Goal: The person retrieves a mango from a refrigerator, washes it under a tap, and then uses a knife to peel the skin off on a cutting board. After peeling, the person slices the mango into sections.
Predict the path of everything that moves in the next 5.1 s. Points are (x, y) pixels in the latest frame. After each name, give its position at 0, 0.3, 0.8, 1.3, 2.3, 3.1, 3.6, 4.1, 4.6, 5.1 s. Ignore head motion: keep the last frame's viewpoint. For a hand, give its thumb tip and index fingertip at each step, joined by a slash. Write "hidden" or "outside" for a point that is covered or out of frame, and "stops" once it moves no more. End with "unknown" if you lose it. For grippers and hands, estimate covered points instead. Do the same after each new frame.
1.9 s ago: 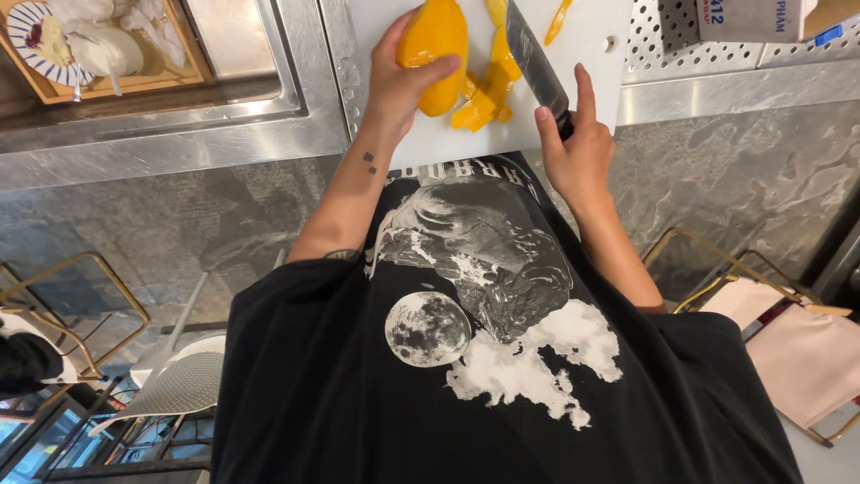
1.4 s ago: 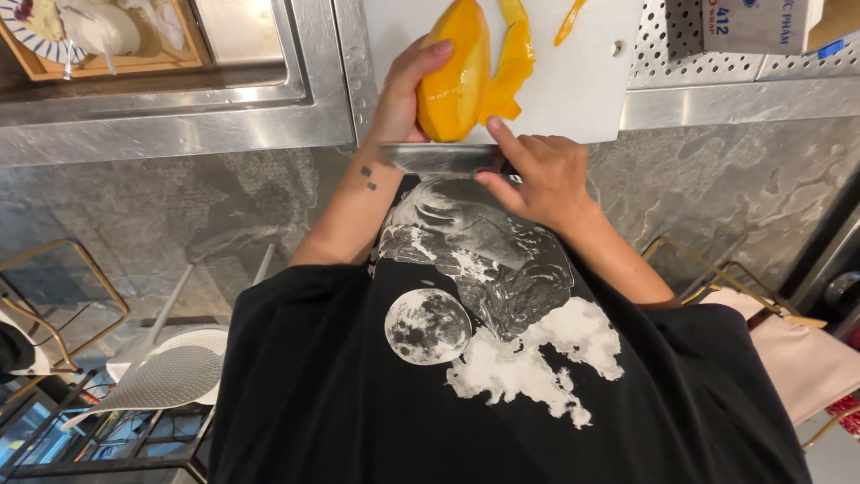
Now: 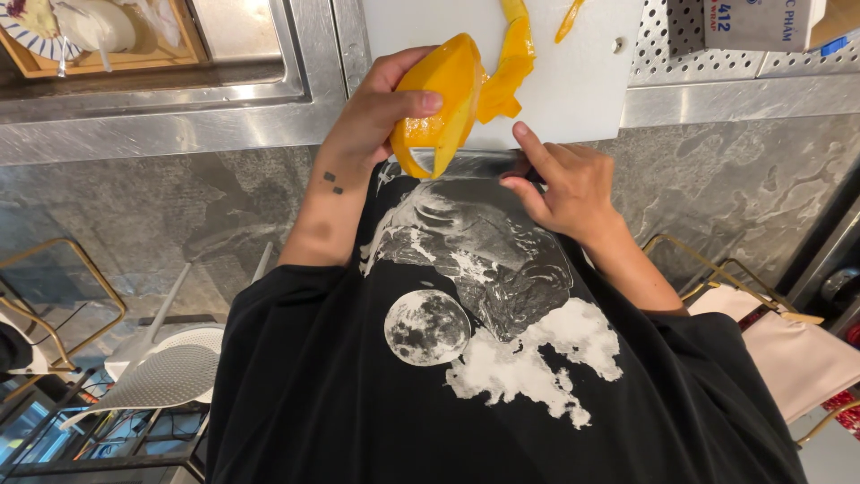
peeled mango: (437, 105) (441, 105) (443, 106) (444, 111) (408, 79) (345, 86) (390, 92) (417, 83) (436, 81) (437, 84)
black-handled kitchen knife: (486, 164) (490, 161) (496, 155) (506, 138) (608, 51) (490, 128) (537, 98) (521, 138) (470, 168) (470, 168)
long curved mango peel: (512, 65) (512, 65) (512, 65) (512, 65) (512, 65) (515, 71) (547, 50) (536, 49) stops
short mango peel strip: hidden hidden hidden hidden (457, 70) (457, 70) (529, 23) (518, 21) stops
left hand: (437, 101)/(458, 57) (444, 90)/(464, 62) (438, 92)/(457, 55) (445, 132)/(462, 65) (406, 63)/(402, 46) (328, 72)/(330, 56) (367, 78)/(386, 45) (394, 56)/(411, 11) (413, 33)/(446, 20) (416, 41)/(451, 19)
right hand: (505, 179)/(520, 126) (508, 178)/(523, 125) (509, 177)/(531, 119) (521, 169)/(540, 108) (605, 80)/(664, 50) (504, 157)/(523, 148) (547, 136)/(568, 135) (548, 167)/(549, 156) (487, 182)/(538, 169) (487, 182)/(538, 168)

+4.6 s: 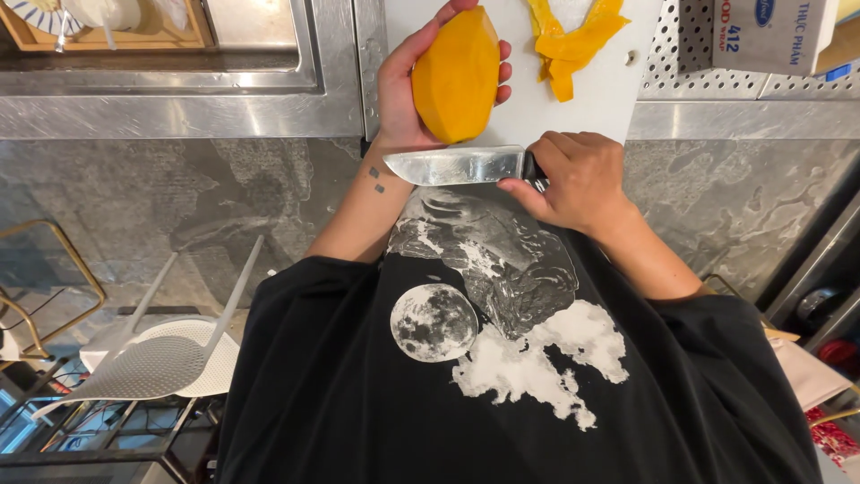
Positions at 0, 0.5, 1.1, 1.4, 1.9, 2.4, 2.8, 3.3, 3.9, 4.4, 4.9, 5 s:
peeled mango: (457, 75) (459, 78) (463, 82) (466, 84) (467, 87) (469, 87) (468, 88) (468, 86) (467, 89) (473, 90) stops
black-handled kitchen knife: (481, 165) (481, 165) (486, 151) (490, 146) (495, 141) (501, 135) (501, 134) (504, 128) (506, 126) stops
left hand: (438, 25)/(471, 15) (441, 33)/(477, 14) (447, 43)/(484, 10) (450, 45)/(486, 12) (448, 48)/(475, 14) (447, 47)/(484, 15) (445, 48)/(487, 14) (435, 50)/(479, 16) (414, 52)/(490, 23) (480, 112)/(492, 23) (486, 124)/(494, 30) (486, 125)/(496, 28)
right hand: (498, 180)/(549, 171) (497, 180)/(548, 170) (504, 170)/(552, 169) (509, 166)/(555, 168) (511, 165)/(557, 172) (514, 160)/(559, 168) (513, 159)/(558, 169) (515, 154)/(557, 165) (518, 152)/(561, 164) stops

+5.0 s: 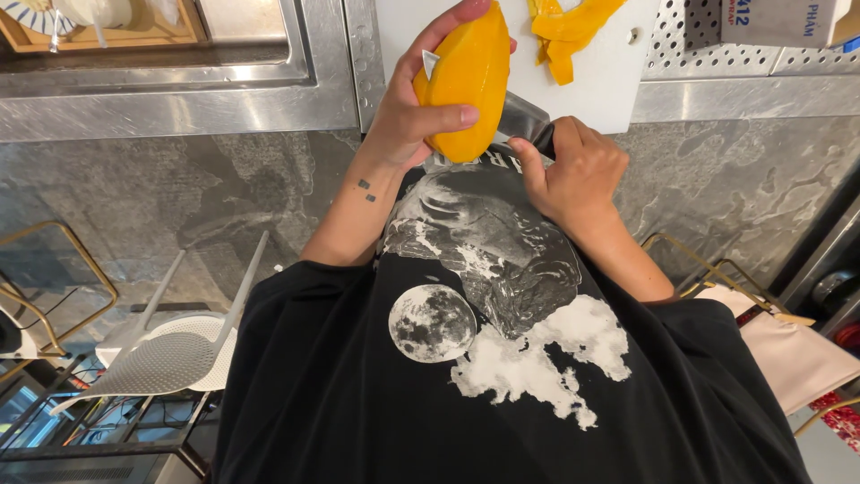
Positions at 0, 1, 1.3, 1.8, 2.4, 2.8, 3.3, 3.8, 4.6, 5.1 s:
peeled mango: (466, 81) (470, 73) (473, 81) (473, 84) (475, 90) (477, 90) (453, 81) (448, 71) (436, 64) (420, 46)
black-handled kitchen knife: (508, 112) (511, 104) (518, 104) (525, 99) (523, 93) (524, 82) (636, 38) (582, 56) (575, 56) (576, 59)
left hand: (477, 117)/(484, 14) (490, 110)/(471, 33) (490, 120)/(482, 39) (489, 122)/(482, 47) (492, 130)/(484, 64) (491, 128)/(480, 75) (449, 67)/(455, 45) (425, 53)/(456, 35) (403, 31)/(461, 27) (437, 44)/(414, 9)
right hand: (517, 140)/(560, 152) (522, 132)/(572, 150) (533, 131)/(587, 145) (539, 124)/(596, 140) (538, 120)/(594, 137) (536, 115)/(585, 133) (624, 61)/(641, 107) (581, 93)/(596, 132) (574, 94)/(591, 134) (575, 99)/(591, 138)

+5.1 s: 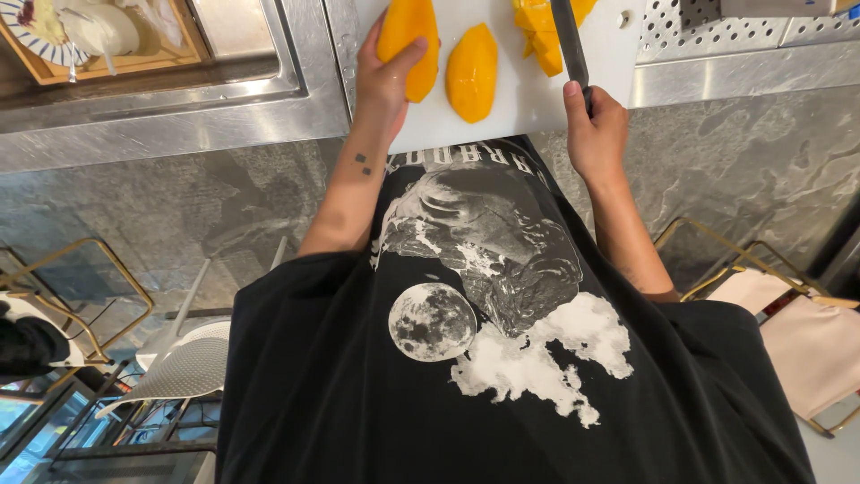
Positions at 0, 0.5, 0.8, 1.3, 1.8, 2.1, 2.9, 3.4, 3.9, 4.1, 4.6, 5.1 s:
peeled mango: (408, 43) (408, 61) (424, 66) (432, 69) (435, 75) (422, 81) (413, 70) (378, 60) (381, 63) (382, 64) (409, 63) (410, 63)
black-handled kitchen knife: (570, 43) (495, 111) (466, 152) (473, 138) (478, 112) (468, 99) (464, 68) (521, 19) (563, 25) (510, 74) (440, 138) (440, 137)
left hand: (424, 40)/(400, 7) (384, 17)/outside (397, 15)/(420, 5) (406, 26)/(435, 17) (416, 39)/(441, 23) (401, 49)/(433, 35) (394, 47)/(413, 27) (357, 36)/(381, 32) (338, 19)/(392, 20) (364, 11)/(404, 14) outside/(406, 14) (400, 5)/(411, 18)
right hand: (572, 84)/(591, 123) (514, 140)/(523, 139) (484, 166)/(531, 155) (492, 160)/(543, 158) (496, 136)/(545, 139) (488, 126)/(536, 132) (483, 98)/(530, 113) (532, 45)/(573, 54) (563, 55)/(584, 81) (521, 107)/(548, 119) (455, 153)/(485, 123) (456, 154)/(487, 119)

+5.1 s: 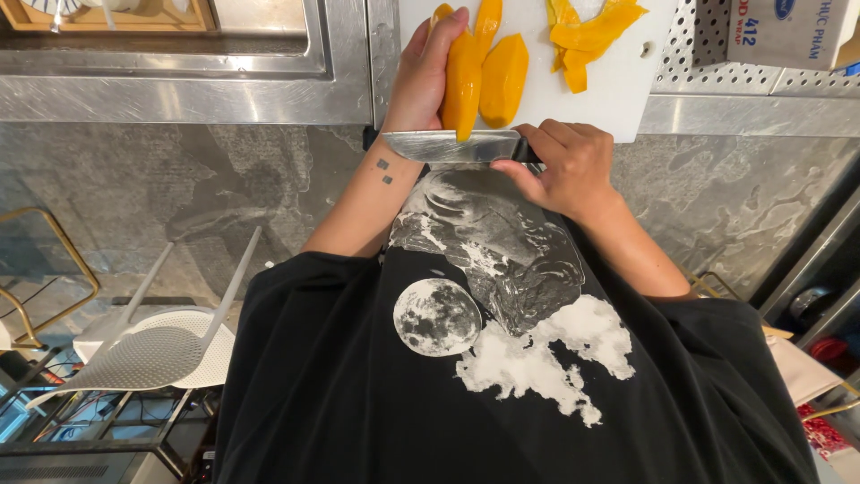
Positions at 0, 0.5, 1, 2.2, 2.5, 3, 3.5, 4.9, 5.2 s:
peeled mango: (457, 73) (455, 83) (453, 87) (425, 53) (452, 47) (455, 50) (458, 51) (613, 53) (602, 27)
black-handled kitchen knife: (474, 147) (485, 130) (499, 111) (560, 35) (474, 132) (477, 130) (479, 133) (667, 119) (663, 113)
slender mango wedge: hidden hidden (475, 103) (507, 35) stops
left hand: (460, 17)/(462, 30) (461, 31)/(464, 31) (432, 32)/(483, 35) (393, 4)/(412, 8) (414, 3)/outside (418, 14)/outside (427, 22)/outside (625, 26)/(613, 7) (586, 4)/outside
right hand: (490, 164)/(520, 135) (503, 152)/(542, 150) (514, 139)/(560, 154) (559, 72)/(575, 98) (494, 154)/(519, 146) (495, 152)/(520, 128) (503, 158)/(531, 159) (649, 155)/(624, 165) (648, 152)/(626, 162)

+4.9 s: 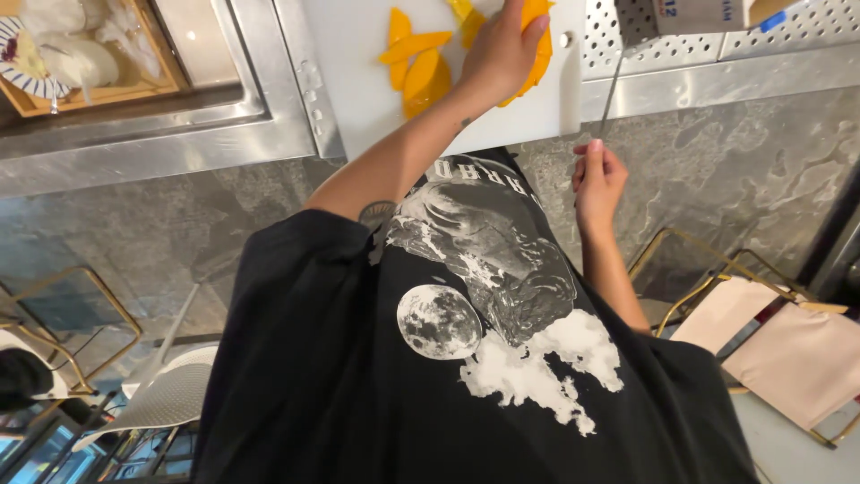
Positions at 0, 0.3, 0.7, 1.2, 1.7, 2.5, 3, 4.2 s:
peeled mango: (533, 47) (520, 24) (524, 11) (530, 14) (523, 47) stops
black-handled kitchen knife: (609, 102) (606, 96) (602, 82) (603, 76) (581, 82) (588, 100) (536, 119) (459, 135)
slender mango wedge: (415, 47) (415, 47) (415, 47) (415, 47) (415, 47) (381, 40) (363, 36) (387, 98)
left hand: (542, 19)/(531, 2) (502, 4)/outside (516, 29)/outside (512, 52)/(522, 1) (443, 88)/(409, 61) (436, 45)/(440, 44) (366, 52)/(347, 13) (375, 109)/(389, 87)
right hand: (597, 140)/(576, 154) (598, 137)/(580, 150) (598, 124)/(582, 137) (599, 119)/(582, 133) (581, 124)/(572, 128) (574, 139)/(554, 149) (528, 158)/(514, 168) (472, 172)/(490, 191)

